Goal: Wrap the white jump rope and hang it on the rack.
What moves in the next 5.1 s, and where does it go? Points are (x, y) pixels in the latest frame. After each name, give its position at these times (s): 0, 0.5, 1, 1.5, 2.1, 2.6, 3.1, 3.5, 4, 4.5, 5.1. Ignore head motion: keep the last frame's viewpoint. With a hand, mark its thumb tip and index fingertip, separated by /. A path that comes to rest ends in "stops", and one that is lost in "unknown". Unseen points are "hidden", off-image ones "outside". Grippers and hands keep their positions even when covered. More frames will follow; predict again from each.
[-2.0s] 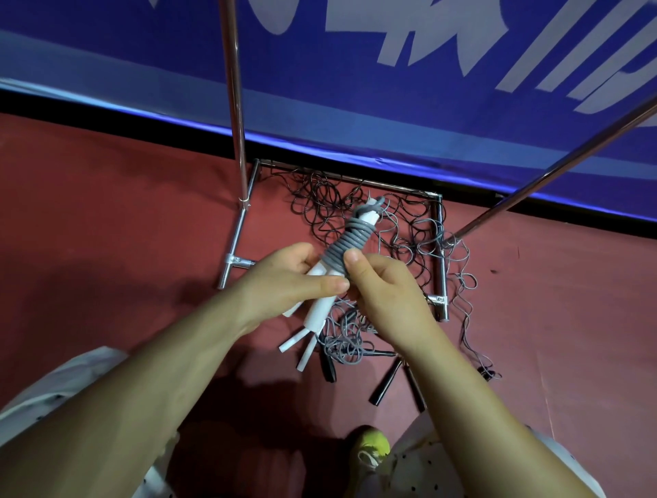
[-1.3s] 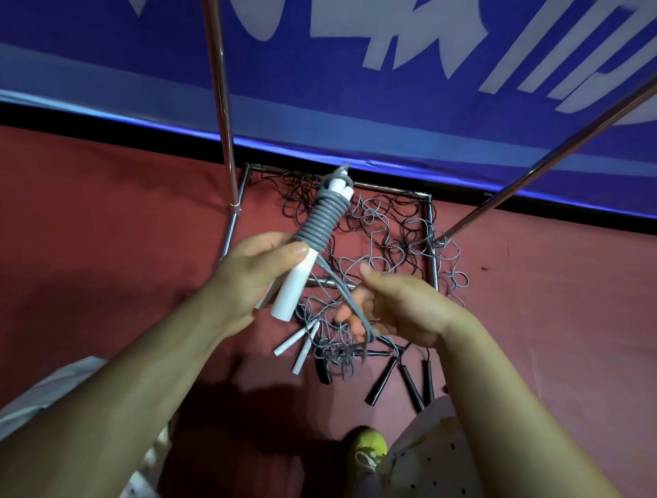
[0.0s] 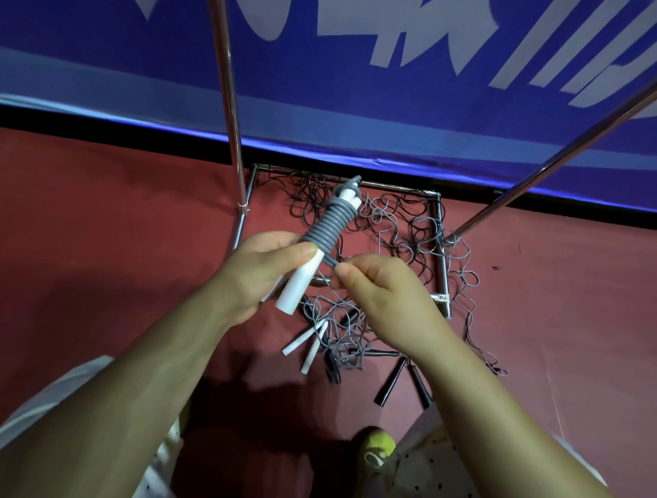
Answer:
white-handled jump rope with thick gray cord: (320, 242) (340, 256) (341, 247) (333, 246) (341, 255) (342, 260) (323, 243) (337, 260) (335, 255) (332, 253) (307, 230)
left hand: (312, 252)/(318, 259) (341, 275)/(354, 257) (324, 270)/(350, 246) (322, 267)/(334, 230) (315, 243)/(339, 273) (323, 247)/(333, 306) (299, 232)/(312, 275) (334, 273)/(320, 281) (310, 238)/(353, 308) (327, 245)/(332, 294) (289, 225)/(310, 281)
right hand: (336, 262)/(338, 292) (340, 252)/(336, 294) (340, 250)/(360, 290) (363, 241)/(360, 298) (334, 255)/(329, 282) (341, 269)/(354, 296) (345, 257)/(327, 285) (334, 252)/(336, 295) (349, 250)/(347, 291) (344, 253)/(344, 297) (334, 268)/(355, 298)

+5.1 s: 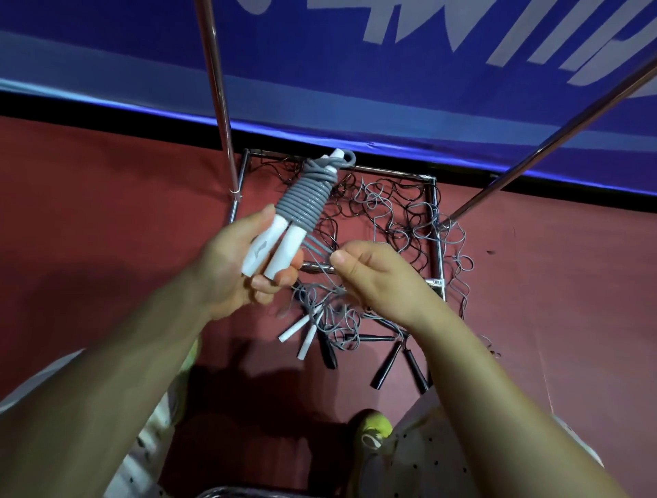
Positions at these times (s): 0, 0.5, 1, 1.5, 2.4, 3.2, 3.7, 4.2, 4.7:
white-handled jump rope with thick gray cord: (299, 214) (322, 230) (335, 239) (330, 242) (322, 248) (319, 216) (343, 251) (345, 244) (324, 205)
left hand: (280, 208)/(303, 266) (310, 231)/(304, 270) (336, 283)/(318, 253) (309, 228)/(335, 288) (308, 240)/(309, 269) (302, 217)/(307, 241) (333, 270)/(338, 223) (313, 239)/(347, 293) (289, 212)/(324, 242)
right hand: (327, 252)/(349, 282) (338, 245)/(330, 277) (322, 242)/(357, 297) (337, 244)/(338, 283) (327, 277)/(322, 269) (321, 260)/(316, 289) (335, 238)/(333, 287) (345, 240)/(334, 282) (341, 233)/(329, 267)

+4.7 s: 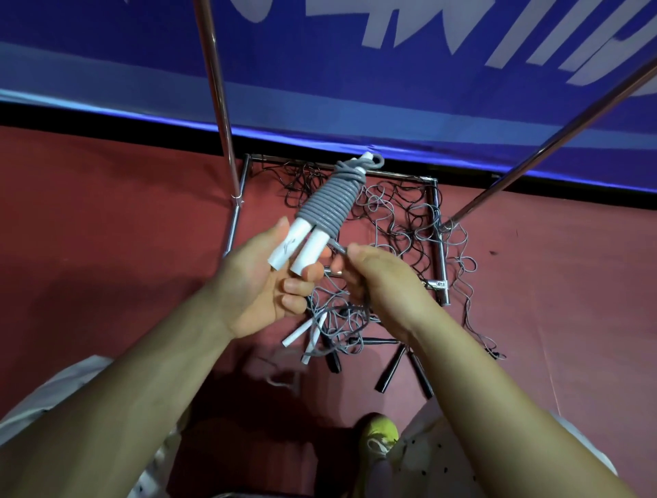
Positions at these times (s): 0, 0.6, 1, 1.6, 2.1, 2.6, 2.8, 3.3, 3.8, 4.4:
white-handled jump rope with thick gray cord: (325, 212) (338, 238) (342, 253) (342, 253) (308, 211) (317, 216) (323, 206) (333, 207) (345, 250) (338, 256)
left hand: (291, 219)/(326, 249) (312, 246)/(320, 256) (335, 274)/(324, 272) (308, 239)/(324, 289) (265, 202)/(295, 256) (285, 220)/(313, 251) (285, 209)/(319, 236) (286, 208)/(326, 247) (329, 268)/(321, 257) (311, 238)/(329, 307)
right hand: (344, 239)/(332, 273) (337, 244)/(336, 287) (333, 247)/(349, 287) (342, 260)/(333, 293) (338, 257)/(330, 287) (351, 257)/(356, 263) (335, 261)/(331, 282) (327, 263)/(317, 283) (336, 242)/(333, 274) (337, 256)/(331, 286)

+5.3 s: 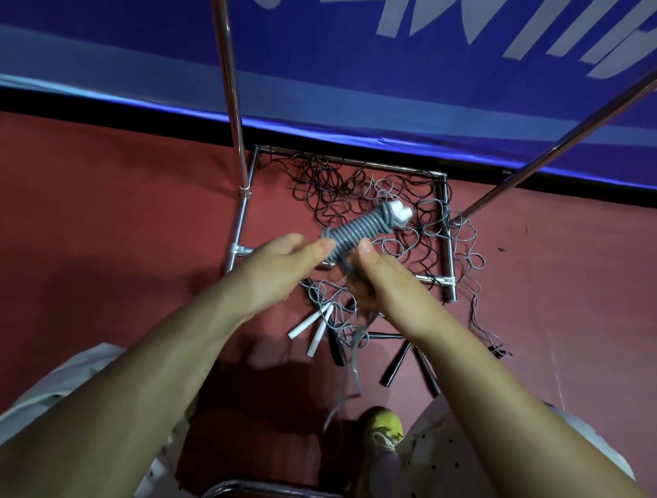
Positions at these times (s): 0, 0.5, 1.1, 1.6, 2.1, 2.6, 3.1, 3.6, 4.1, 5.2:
white-handled jump rope with thick gray cord: (349, 236) (350, 250) (343, 235) (347, 247) (359, 261) (353, 252) (345, 253) (363, 278) (346, 259) (349, 272)
left hand: (339, 237)/(319, 263) (321, 226)/(359, 307) (318, 215)/(335, 281) (333, 236)/(314, 282) (334, 239)/(359, 305) (340, 247)/(351, 301) (346, 259)/(330, 288) (363, 294)/(362, 311) (345, 281)/(320, 279) (351, 295)/(341, 272)
right hand: (356, 238)/(327, 285) (343, 252)/(341, 284) (350, 246)/(345, 281) (352, 239)/(339, 293) (356, 251)/(356, 290) (357, 248)/(350, 290) (347, 252)/(358, 302) (357, 275)/(360, 304) (349, 255)/(352, 305) (337, 268)/(358, 303)

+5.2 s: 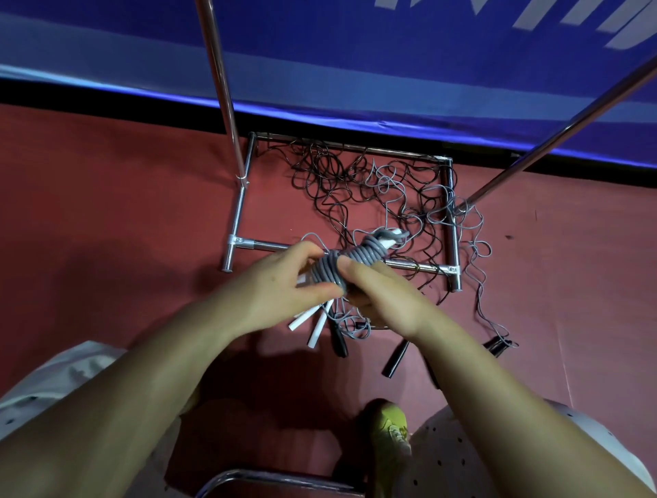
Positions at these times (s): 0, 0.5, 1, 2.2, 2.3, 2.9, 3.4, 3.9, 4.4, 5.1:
white-handled jump rope with thick gray cord: (342, 265) (323, 268) (313, 249) (310, 260) (309, 262) (309, 281) (309, 286) (307, 296) (306, 309) (308, 309)
left hand: (343, 290)/(334, 265) (330, 301)/(321, 257) (321, 268)/(316, 241) (326, 250)/(332, 233) (312, 239)/(326, 236) (331, 272)/(338, 227) (326, 283)/(337, 244) (326, 298)/(341, 253) (320, 309)/(346, 261) (325, 315)/(348, 263)
right hand: (328, 261)/(352, 298) (323, 258)/(351, 307) (360, 245)/(326, 284) (357, 238)/(340, 228) (356, 239)/(343, 232) (344, 243)/(351, 245) (350, 250)/(340, 240) (346, 269)/(336, 264) (346, 280)/(335, 275) (357, 284)/(348, 285)

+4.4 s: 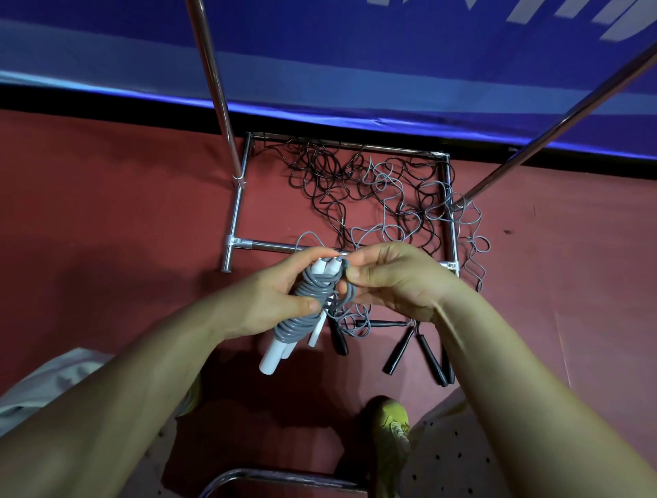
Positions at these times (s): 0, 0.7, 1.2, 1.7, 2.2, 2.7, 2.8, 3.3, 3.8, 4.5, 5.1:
white-handled jump rope with thick gray cord: (303, 308) (304, 309) (308, 293) (309, 302) (317, 326) (317, 312) (320, 309) (321, 293) (323, 292) (312, 308) (314, 310)
left hand: (317, 308)/(342, 260) (321, 314)/(344, 262) (314, 287)/(336, 239) (337, 251)/(348, 247) (348, 281)/(363, 270) (342, 267)/(359, 254) (344, 264)/(364, 247) (337, 236)/(348, 221) (336, 237)/(334, 233) (346, 260)/(343, 258) (355, 262)/(350, 268)
right hand: (342, 279)/(331, 274) (353, 283)/(343, 284) (363, 252)/(363, 248) (354, 258)/(355, 263) (349, 283)/(360, 289) (346, 263)/(350, 269) (352, 254)/(356, 258) (347, 245)/(351, 247) (349, 237)/(345, 225) (343, 245)/(358, 264) (378, 211)/(375, 243)

